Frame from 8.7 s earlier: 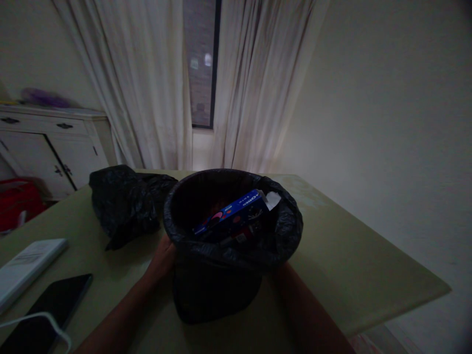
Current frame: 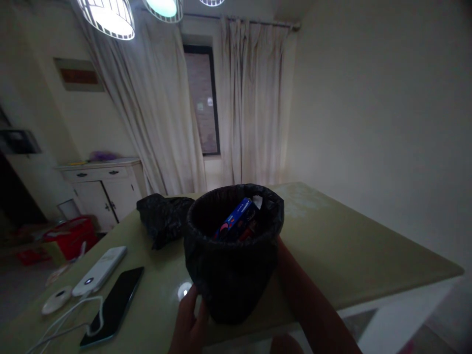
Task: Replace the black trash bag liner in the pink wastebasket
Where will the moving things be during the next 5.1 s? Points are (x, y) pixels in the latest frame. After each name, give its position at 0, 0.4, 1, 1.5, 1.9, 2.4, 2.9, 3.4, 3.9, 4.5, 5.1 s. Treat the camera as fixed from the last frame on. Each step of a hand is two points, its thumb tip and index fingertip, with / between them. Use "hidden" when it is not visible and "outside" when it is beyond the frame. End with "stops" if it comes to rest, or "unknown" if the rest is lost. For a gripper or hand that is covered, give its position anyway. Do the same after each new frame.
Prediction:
filled black trash bag: (233, 254) (227, 241) (237, 236) (229, 241) (223, 240) (230, 218) (232, 218) (243, 219) (223, 219) (225, 213) (227, 229)
left hand: (205, 298)/(203, 283) (200, 277)/(185, 268) (200, 247)/(208, 256) (188, 261)/(193, 269) (208, 246)/(208, 254) (173, 228)/(170, 222) (144, 182)/(142, 181) (142, 258)/(156, 172) (157, 195)/(171, 202) (148, 196)/(152, 202) (132, 183)/(197, 202)

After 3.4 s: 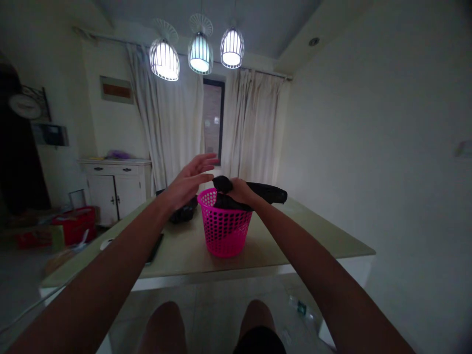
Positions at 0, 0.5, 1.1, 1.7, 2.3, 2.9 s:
filled black trash bag: (240, 196) (230, 192) (232, 187) (232, 194) (227, 199) (230, 199)
left hand: (216, 179)/(216, 159) (201, 174)/(207, 178) (193, 175)/(194, 179) (200, 164)/(220, 179) (223, 178)/(224, 180) (225, 178)/(224, 179)
right hand: (220, 192)/(221, 188) (242, 192)/(240, 182) (278, 158)/(279, 150) (233, 171)/(234, 175) (220, 174)/(221, 180) (228, 183)/(225, 182)

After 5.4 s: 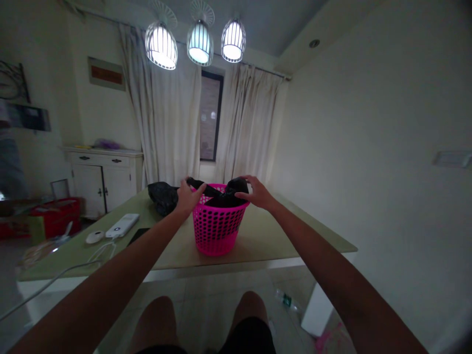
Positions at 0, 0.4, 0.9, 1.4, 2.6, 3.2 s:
filled black trash bag: (226, 197) (227, 185) (277, 190) (271, 213) (266, 220) (251, 215)
empty black trash bag: (164, 198) (164, 198) (164, 198) (164, 198) (173, 195) (193, 152)
left hand: (203, 185)/(192, 177) (211, 212)/(213, 207) (177, 212)/(161, 206) (179, 216)/(172, 208) (174, 205)/(173, 206) (223, 147)/(221, 149)
right hand: (235, 196)/(238, 180) (244, 168)/(243, 164) (289, 176)/(291, 176) (276, 209)/(277, 208) (260, 231)/(263, 226) (233, 164)/(234, 159)

